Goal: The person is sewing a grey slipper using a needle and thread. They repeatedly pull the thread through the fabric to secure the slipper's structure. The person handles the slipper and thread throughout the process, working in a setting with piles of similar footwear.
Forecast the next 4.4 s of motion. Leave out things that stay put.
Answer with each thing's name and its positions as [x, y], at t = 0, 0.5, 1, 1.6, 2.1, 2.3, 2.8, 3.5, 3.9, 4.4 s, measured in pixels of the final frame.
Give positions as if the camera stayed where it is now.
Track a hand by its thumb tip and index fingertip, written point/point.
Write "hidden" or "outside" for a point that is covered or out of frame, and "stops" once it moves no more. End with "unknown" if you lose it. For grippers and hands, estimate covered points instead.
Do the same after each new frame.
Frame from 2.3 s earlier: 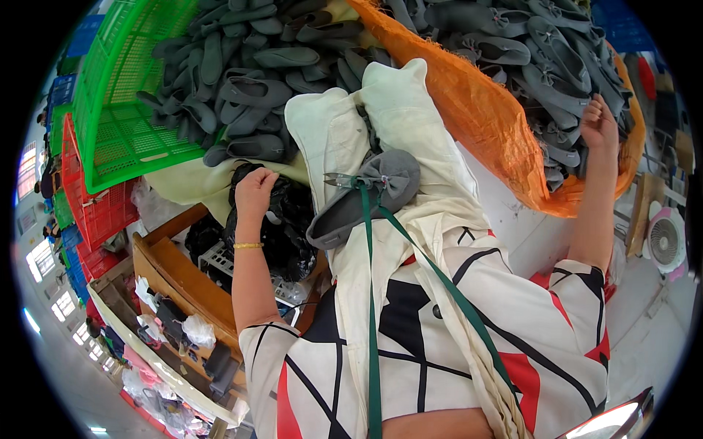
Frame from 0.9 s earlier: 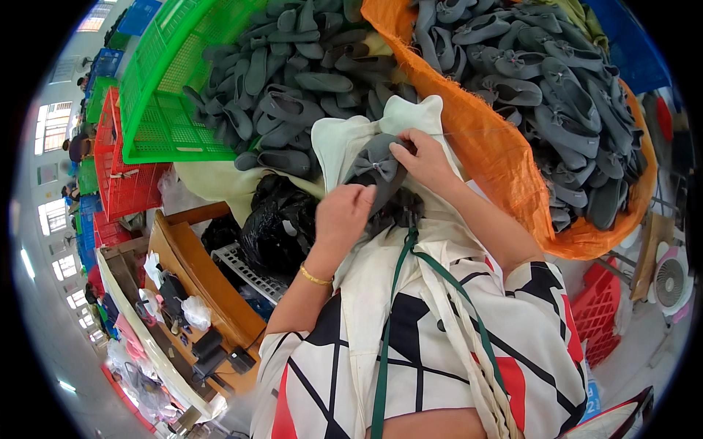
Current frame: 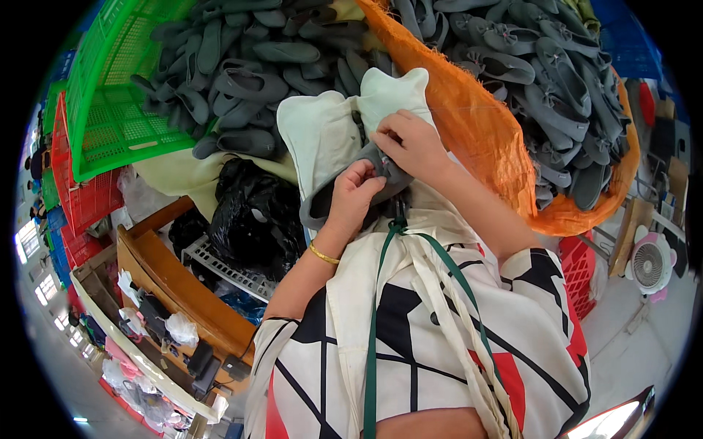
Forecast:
grey slipper with bow: [354, 182] [368, 167] [362, 172] [354, 173] [351, 149] [365, 115] [357, 122] [359, 142] [356, 143] [413, 69]
sewing needle with grey thread: [376, 134] [364, 171] [403, 127] [389, 126] [406, 113] [406, 104] [391, 120] [362, 103] [380, 128] hidden
left hand: [384, 180]/[382, 176] [357, 159]/[368, 156] [375, 154]/[381, 157] [362, 174]/[362, 168] [353, 135]/[366, 128] [322, 105]/[371, 87] [401, 149]/[382, 123] [324, 105]/[317, 110] [311, 110]/[315, 118] [316, 132]/[319, 136]
right hand: [379, 139]/[385, 133] [372, 178]/[375, 175] [405, 135]/[410, 128] [384, 141]/[391, 130] [404, 121]/[397, 118] [413, 111]/[403, 105] [392, 130]/[390, 117] [360, 108]/[367, 112] [366, 139]/[391, 138] [450, 75]/[451, 84]

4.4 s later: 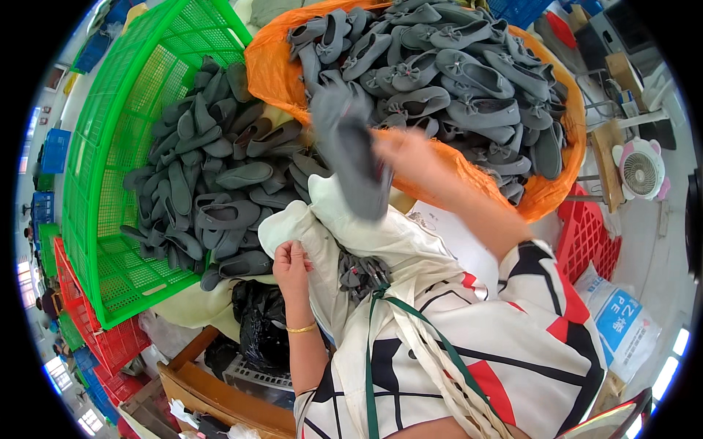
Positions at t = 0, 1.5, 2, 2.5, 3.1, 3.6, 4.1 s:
small grey fabric bow: hidden [332, 272] [327, 273] [326, 290] [335, 295] [341, 299] [357, 307]
sewing needle with grey thread: hidden [337, 265] [332, 269] [339, 267] [343, 284] [346, 288] [356, 298]
left hand: [295, 241]/[299, 243] [335, 279]/[329, 269] [331, 277]/[327, 268] [330, 291]/[326, 281] [335, 297]/[329, 287] [339, 301]/[334, 292] [353, 310]/[349, 302]
right hand: [377, 149]/[382, 156] [345, 269]/[339, 259] [343, 271]/[337, 266] [347, 265]/[342, 261] [364, 277]/[351, 279] [365, 279]/[352, 284] [366, 285]/[358, 290]

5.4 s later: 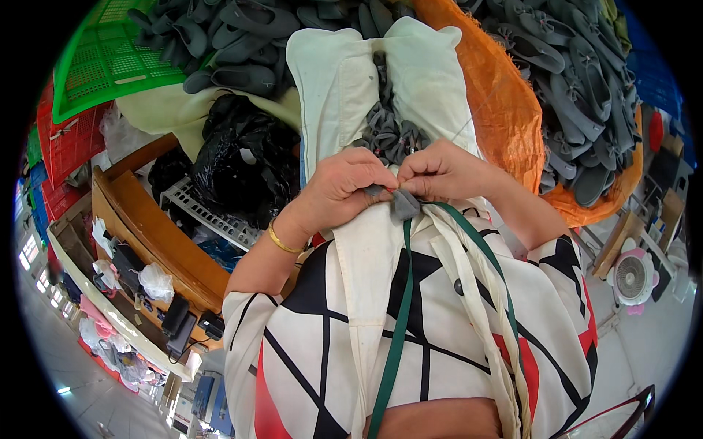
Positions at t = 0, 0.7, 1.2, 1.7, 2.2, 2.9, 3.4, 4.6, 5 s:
plain grey slipper: [243, 78] [243, 78] [243, 78] [243, 78] [243, 78] [243, 78] [248, 86] [334, 114] [340, 117]
small grey fabric bow: [394, 198] [395, 180] [375, 161] [359, 138] [322, 109] [397, 61] [428, 59] [345, 141] [362, 133]
sewing needle with grey thread: [398, 185] [397, 173] [385, 157] [473, 111] [666, 187] [408, 59] [438, 55] [345, 114] [426, 79]
left hand: [388, 195]/[394, 184] [390, 188]/[391, 176] [387, 167]/[388, 156] [362, 137]/[364, 127] [311, 114]/[311, 105] [312, 57]/[314, 57] [262, 80]/[254, 84] [338, 123]/[333, 112] [352, 115]/[352, 114]
right hand: [405, 189]/[406, 190] [402, 183]/[399, 162] [399, 166]/[397, 158] [484, 88]/[469, 96] [672, 190]/[668, 187] [411, 65]/[409, 62] [435, 60]/[435, 60] [357, 139]/[358, 126] [434, 85]/[427, 80]

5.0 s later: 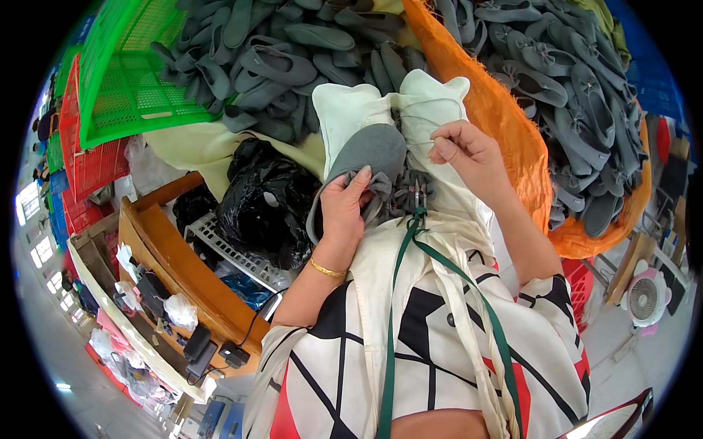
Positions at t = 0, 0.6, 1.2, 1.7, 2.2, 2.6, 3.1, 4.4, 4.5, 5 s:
plain grey slipper: [356, 173] [356, 174] [356, 175] [355, 174] [355, 175] [353, 176] [351, 174] [387, 155] stops
small grey fabric bow: [376, 189] [376, 185] [380, 187] [377, 183] [379, 184] [375, 192] [375, 189] [377, 201] [376, 199] [399, 186]
sewing needle with grey thread: [432, 138] [386, 172] [384, 173] [384, 171] [384, 170] [387, 159] [387, 138] [421, 186] [420, 186] [453, 181]
left hand: [366, 171]/[367, 170] [363, 170]/[365, 169] [369, 173]/[367, 173] [363, 169]/[363, 169] [366, 172]/[370, 170] [381, 180]/[385, 171] [384, 180]/[387, 171] [395, 209]/[372, 190] [388, 210]/[370, 198] [408, 200]/[397, 195]
right hand: [439, 144]/[433, 139] [399, 180]/[392, 174] [397, 180]/[388, 178] [397, 182]/[388, 173] [391, 183]/[390, 174] [393, 166]/[396, 158] [395, 137]/[396, 141] [424, 191]/[430, 187] [424, 190]/[431, 186] [456, 183]/[458, 182]

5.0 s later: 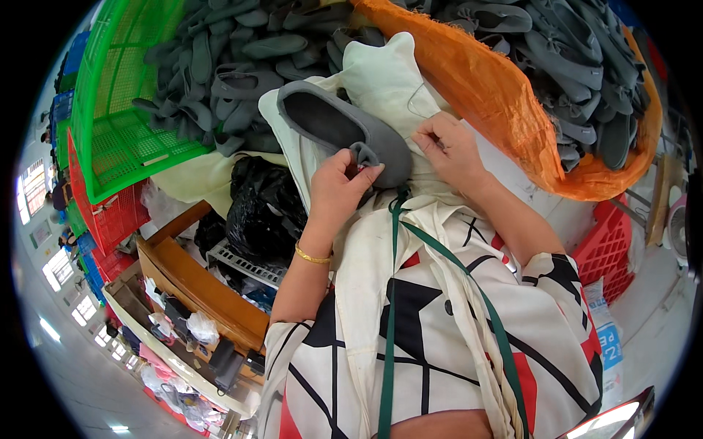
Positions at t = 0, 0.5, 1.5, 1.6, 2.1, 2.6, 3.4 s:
small grey fabric bow: [362, 158] [350, 160] [351, 157] [351, 156] [350, 156] [364, 156] [378, 156]
sewing needle with grey thread: [415, 136] [383, 148] [365, 156] [364, 156] [363, 157] [376, 159] [382, 159]
left hand: [375, 171]/[364, 168] [349, 163]/[355, 156] [344, 158]/[357, 155] [344, 156]/[356, 153] [339, 157]/[352, 151] [354, 162]/[354, 152] [371, 165]/[373, 157]
right hand: [419, 137]/[421, 135] [394, 153]/[391, 151] [386, 162]/[376, 158] [387, 162]/[376, 157] [387, 164]/[376, 158] [390, 164]/[388, 163] [386, 161]/[388, 162]

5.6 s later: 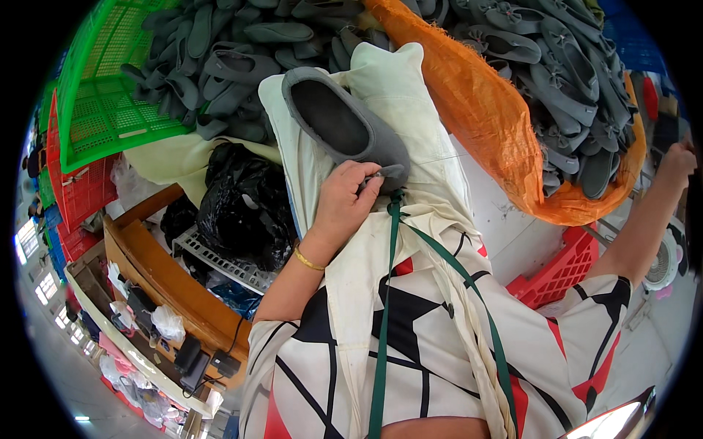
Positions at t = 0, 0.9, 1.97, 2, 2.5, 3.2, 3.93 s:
plain grey slipper: [347, 126] [320, 138] [329, 141] stops
small grey fabric bow: [379, 176] [338, 188] [353, 199] [353, 199] [353, 199] [356, 199] [352, 204]
sewing needle with grey thread: hidden [365, 173] [350, 189] [350, 189] [351, 189] [348, 188] [330, 187]
left hand: [378, 180]/[377, 171] [342, 192]/[337, 183] [341, 206]/[343, 199] [341, 206]/[343, 199] [341, 206]/[343, 198] [346, 205]/[344, 198] [342, 211]/[345, 195]

